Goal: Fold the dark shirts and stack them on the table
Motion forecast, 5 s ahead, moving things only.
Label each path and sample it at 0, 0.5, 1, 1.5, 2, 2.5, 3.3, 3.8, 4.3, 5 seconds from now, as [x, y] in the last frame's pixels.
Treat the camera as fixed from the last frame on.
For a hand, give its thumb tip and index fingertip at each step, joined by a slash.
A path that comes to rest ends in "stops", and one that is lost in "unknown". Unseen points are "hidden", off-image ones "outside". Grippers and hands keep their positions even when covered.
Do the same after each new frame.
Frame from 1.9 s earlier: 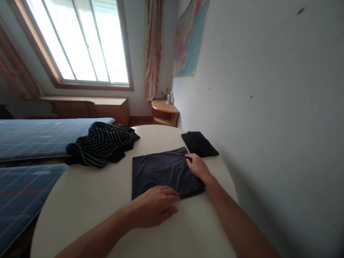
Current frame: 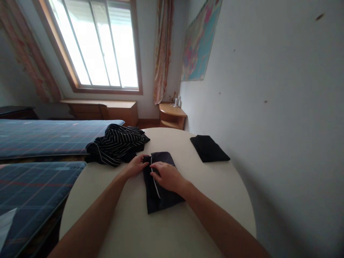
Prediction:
dark navy shirt with white trim: [163, 183] [164, 183] [165, 184] [170, 183] [186, 174] [187, 169] [197, 141] [210, 144] [208, 145] [212, 146]
left hand: [151, 162]/[151, 157] [153, 162]/[155, 155] [157, 168]/[153, 158] [168, 170]/[161, 160] [185, 167]/[180, 155] [182, 165]/[180, 154] [175, 163]/[174, 156] [175, 162]/[174, 155] [175, 163]/[174, 156] [168, 160]/[170, 155]
right hand: [150, 175]/[149, 166] [154, 181]/[150, 175] [166, 171]/[167, 163] [176, 167]/[181, 172] [190, 160]/[193, 162] [190, 158]/[188, 154] [196, 131]/[193, 128] [212, 137]/[210, 135] [210, 136]/[209, 136] [181, 156]/[181, 151]

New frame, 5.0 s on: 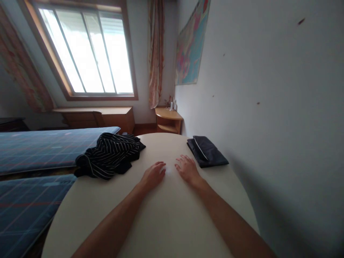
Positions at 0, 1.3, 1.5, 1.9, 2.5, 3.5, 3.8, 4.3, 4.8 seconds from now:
black shirt with white stripes: [110, 154] [142, 169] [143, 168] [146, 168] [155, 174] [166, 186] [162, 194] [165, 193] [164, 191]
left hand: [163, 169]/[166, 163] [174, 180]/[180, 175] [170, 189]/[177, 177] [160, 191]/[160, 170] [158, 194]/[160, 164] [154, 180]/[155, 168] [151, 167]/[152, 169] [155, 173]/[153, 162] [142, 168]/[143, 164]
right hand: [177, 163]/[177, 158] [174, 183]/[173, 166] [175, 181]/[174, 175] [176, 187]/[172, 168] [184, 166]/[180, 162] [185, 171]/[180, 162] [182, 184]/[175, 170] [185, 163]/[185, 160] [187, 166]/[184, 164]

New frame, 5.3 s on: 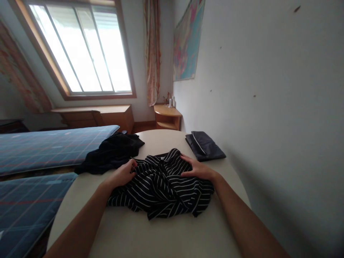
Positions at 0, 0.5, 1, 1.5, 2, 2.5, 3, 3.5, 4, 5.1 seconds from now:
black shirt with white stripes: [161, 184] [160, 175] [164, 172] [162, 173] [163, 167] [160, 161] [160, 155] [160, 158] [162, 155] [160, 154]
left hand: [135, 173]/[137, 167] [132, 148]/[138, 143] [147, 146]/[145, 136] [147, 171]/[147, 166] [135, 138]/[138, 137] [146, 157]/[147, 152] [146, 165]/[148, 166] [145, 160]/[146, 162] [128, 152]/[129, 154] [130, 156]/[131, 154]
right hand: [182, 175]/[178, 156] [182, 153]/[179, 139] [177, 137]/[176, 134] [174, 163]/[173, 158] [186, 156]/[178, 151] [174, 185]/[171, 177] [189, 158]/[185, 156] [188, 164]/[181, 160] [195, 153]/[192, 152] [191, 154]/[188, 154]

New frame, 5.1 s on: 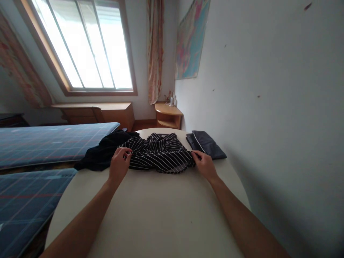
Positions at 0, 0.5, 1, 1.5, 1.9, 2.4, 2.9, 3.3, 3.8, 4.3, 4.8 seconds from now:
black shirt with white stripes: [160, 153] [162, 158] [162, 158] [161, 159] [161, 182] [155, 186] [156, 186] [157, 187] [160, 189] [161, 189] [164, 187]
left hand: [130, 153]/[131, 151] [150, 178]/[155, 171] [147, 160]/[146, 158] [137, 151]/[139, 155] [160, 186]/[164, 170] [140, 188]/[150, 171] [141, 176]/[146, 163] [149, 188]/[157, 169] [150, 174]/[153, 165] [142, 169]/[141, 160] [139, 165]/[140, 163]
right hand: [191, 153]/[189, 153] [182, 172]/[178, 164] [171, 193]/[169, 181] [167, 183]/[165, 182] [161, 190]/[158, 191] [183, 168]/[183, 168] [190, 154]/[190, 150] [193, 165]/[185, 154] [199, 158]/[191, 152] [184, 158]/[184, 159] [219, 131]/[224, 125]

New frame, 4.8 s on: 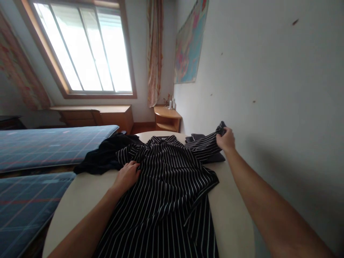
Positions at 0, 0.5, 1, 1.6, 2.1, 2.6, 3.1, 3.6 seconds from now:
black shirt with white stripes: [164, 191] [163, 188] [161, 180] [159, 175] [161, 173] [160, 169] [157, 164] [156, 166]
left hand: [139, 169]/[140, 166] [139, 152]/[138, 142] [133, 138]/[134, 136] [149, 147]/[148, 140] [160, 157]/[159, 155] [158, 156]/[161, 151] [159, 158]/[161, 154] [134, 139]/[129, 134]
right hand: [218, 134]/[223, 129] [188, 148]/[188, 140] [189, 138]/[186, 137] [174, 141]/[176, 135] [167, 144]/[169, 145] [150, 141]/[154, 140] [151, 139]/[153, 136] [154, 139]/[156, 143]

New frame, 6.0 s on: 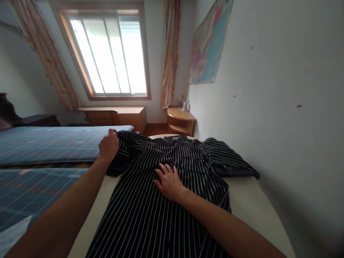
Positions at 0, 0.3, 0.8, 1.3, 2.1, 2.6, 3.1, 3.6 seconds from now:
black shirt with white stripes: [168, 191] [168, 193] [179, 195] [179, 192] [185, 200] [182, 197] [182, 185] [184, 185]
left hand: [116, 135]/[114, 132] [139, 152]/[140, 145] [164, 177]/[169, 170] [147, 175]/[144, 170] [158, 186]/[158, 165] [139, 171]/[141, 162] [150, 184]/[148, 166] [152, 183]/[153, 166]
right hand: [153, 181]/[155, 170] [164, 197]/[162, 182] [189, 189]/[189, 177] [191, 169]/[187, 166] [171, 211]/[168, 188] [173, 222]/[169, 199] [190, 190]/[183, 183] [190, 190]/[183, 182]

